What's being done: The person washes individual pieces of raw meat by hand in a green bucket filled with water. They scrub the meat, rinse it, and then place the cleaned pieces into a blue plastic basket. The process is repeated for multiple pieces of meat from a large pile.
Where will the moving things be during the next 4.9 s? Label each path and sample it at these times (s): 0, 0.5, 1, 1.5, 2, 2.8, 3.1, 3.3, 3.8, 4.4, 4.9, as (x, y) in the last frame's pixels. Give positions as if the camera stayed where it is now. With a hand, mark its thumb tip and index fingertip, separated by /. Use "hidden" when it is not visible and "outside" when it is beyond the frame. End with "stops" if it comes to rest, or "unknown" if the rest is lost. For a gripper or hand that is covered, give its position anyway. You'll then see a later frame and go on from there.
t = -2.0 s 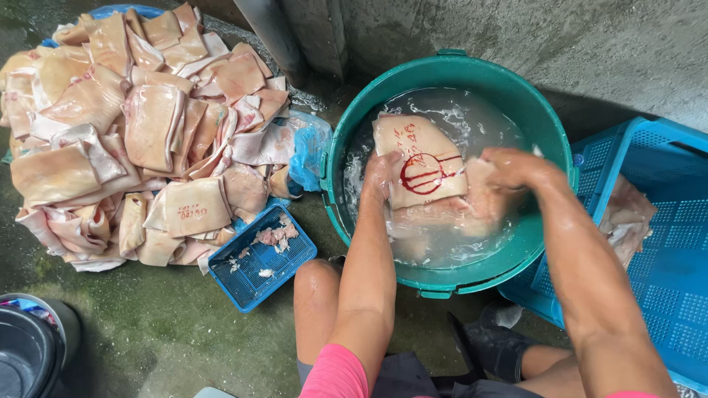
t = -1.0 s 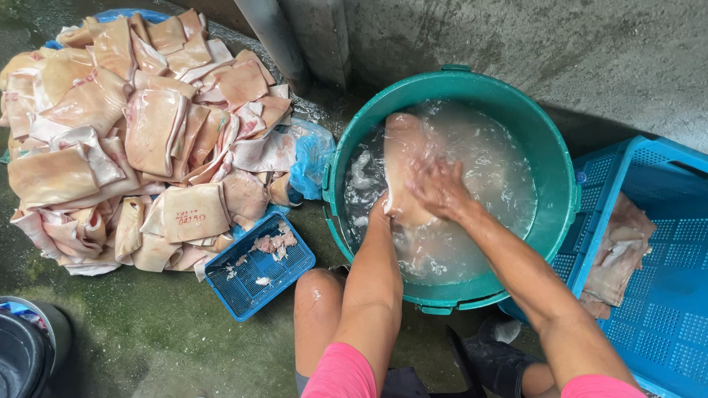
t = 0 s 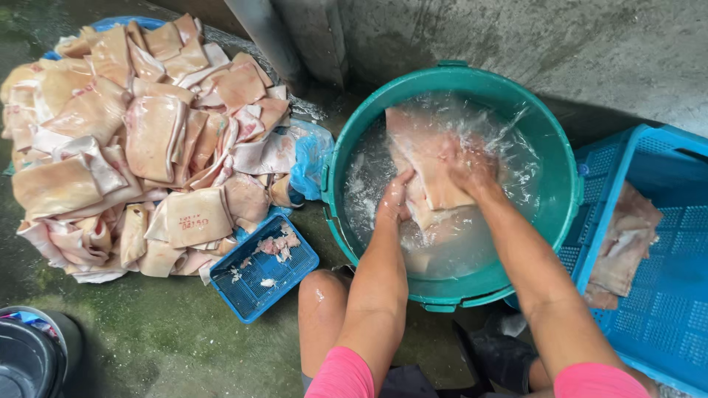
stack of large pork skin slabs: (429, 164) (426, 164) (433, 166) (431, 173) (433, 169) (531, 112) (508, 142) (521, 136) (591, 158) outside (557, 260)
left hand: (412, 169)/(426, 170) (408, 162)/(415, 165) (403, 161)/(417, 171) (417, 179)/(418, 178) (415, 171)/(413, 173) (492, 145)/(486, 115) (481, 165)/(481, 145) (489, 164)/(484, 140) (555, 179)/(549, 144) outside (579, 255)/(571, 240)
right hand: (448, 141)/(457, 135) (450, 142)/(455, 143) (453, 154)/(455, 146) (416, 163)/(419, 130) (448, 171)/(444, 161) (538, 159)/(544, 134) (518, 180)/(525, 157) (529, 179)/(535, 156) (590, 199)/(604, 177) outside (593, 279)/(589, 265)

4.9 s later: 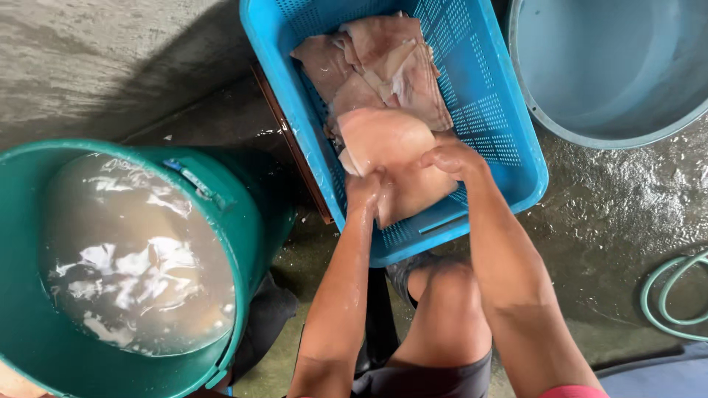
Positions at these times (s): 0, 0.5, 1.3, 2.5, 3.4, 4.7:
stack of large pork skin slabs: (396, 160) (379, 150) (384, 151) (310, 337) stops
bunch of small stamped pork skins: hidden hidden hidden (156, 273) (165, 307) (130, 310)
left hand: (382, 163)/(368, 151) (363, 152)/(344, 152) (377, 136)/(368, 97) (141, 349)/(75, 336) (133, 303)/(168, 270) (99, 324)/(124, 299)
right hand: (421, 163)/(413, 147) (394, 148)/(406, 117) (378, 121)/(381, 78) (159, 288)/(144, 248) (105, 329)/(122, 296) (178, 252)/(189, 234)

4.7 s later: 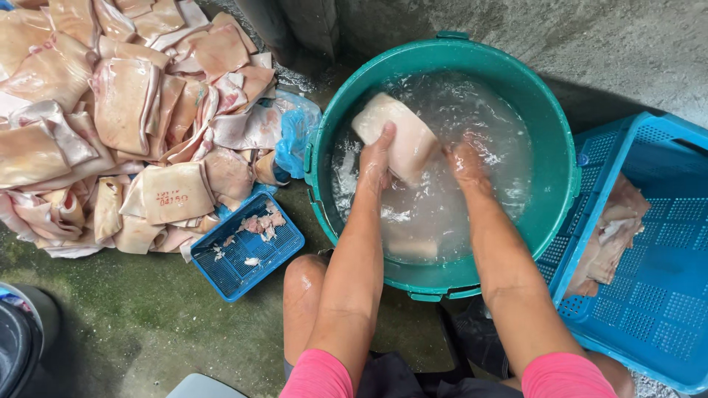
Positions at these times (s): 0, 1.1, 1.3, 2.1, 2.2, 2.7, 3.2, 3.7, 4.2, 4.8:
bunch of small stamped pork skins: (396, 137) (416, 162) (409, 162) (429, 144) (427, 150) (419, 149) (432, 147) (418, 154) (422, 158) (433, 143)
left hand: (390, 125)/(396, 127) (395, 128)/(418, 146) (397, 133)/(421, 145) (414, 123)/(413, 119) (419, 135)/(415, 127) (404, 126)/(400, 122) (409, 130)/(423, 150) (405, 138)/(422, 142) (421, 146)/(416, 140) (401, 121)/(418, 129)
right hand: (450, 142)/(452, 139) (404, 219)/(395, 201) (401, 161)/(421, 124) (408, 237)/(409, 238) (410, 240)/(409, 240) (471, 174)/(462, 161) (460, 111)/(465, 101) (441, 144)/(445, 121) (424, 137)/(432, 139) (438, 131)/(459, 122)

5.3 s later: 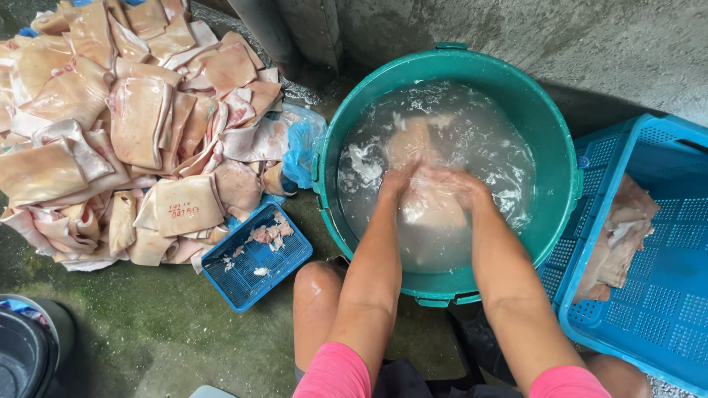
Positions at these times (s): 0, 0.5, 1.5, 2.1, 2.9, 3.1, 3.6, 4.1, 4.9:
bunch of small stamped pork skins: (426, 171) (482, 98) (498, 117) (481, 136) outside outside (598, 286) (586, 290) (599, 309)
left hand: (420, 158)/(404, 170) (478, 120)/(464, 81) (486, 140)/(463, 107) (474, 153)/(454, 127) outside outside (608, 291)/(591, 272) (599, 287)/(592, 264) (629, 209)/(657, 159)
right hand: (436, 165)/(428, 167) (477, 134)/(499, 85) (482, 144)/(507, 108) (470, 159)/(491, 128) outside outside (617, 299)/(623, 293) (612, 302)/(624, 286) (624, 213)/(673, 172)

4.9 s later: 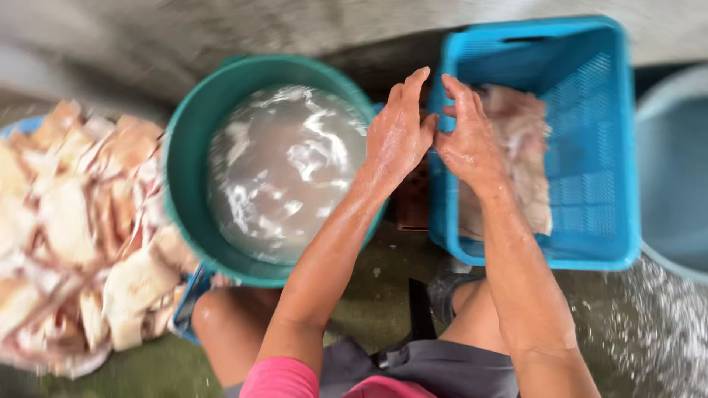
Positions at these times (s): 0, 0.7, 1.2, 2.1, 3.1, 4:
bunch of irregular pork skin pieces: hidden hidden hidden (300, 159) (292, 156) (279, 169)
left hand: (432, 120)/(422, 69) (282, 182)/(275, 156) (278, 177)/(270, 165) (259, 158)/(288, 156) (276, 155)/(285, 150) (259, 177)/(269, 161)
right hand: (433, 125)/(446, 74) (332, 172)/(346, 143) (321, 166)/(326, 160) (293, 153)/(301, 148) (304, 114)/(299, 124) (349, 173)/(358, 166)

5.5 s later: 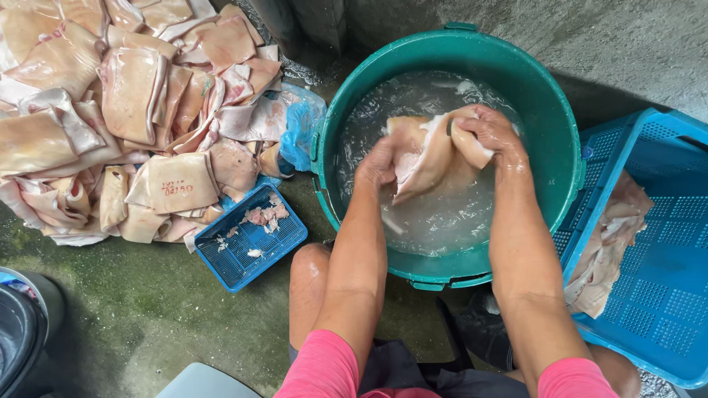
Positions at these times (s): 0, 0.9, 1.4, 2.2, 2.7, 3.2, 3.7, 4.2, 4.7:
bunch of irregular pork skin pieces: (434, 153) (410, 126) (421, 120) (431, 143) (399, 137) (449, 129) (424, 123) (431, 137) (422, 125)
left hand: (403, 124)/(422, 126) (390, 101)/(408, 101) (399, 102)/(414, 99) (408, 133)/(408, 126) (395, 139)/(394, 130) (391, 128)/(395, 126) (405, 123)/(411, 100) (412, 133)/(416, 139) (410, 116)/(420, 107)
right hand: (458, 120)/(455, 113) (453, 98)/(443, 92) (451, 105)/(441, 115) (488, 104)/(490, 102) (423, 130)/(418, 128) (468, 118)/(469, 104) (446, 126)/(444, 117) (442, 129)/(432, 127) (456, 106)/(438, 105)

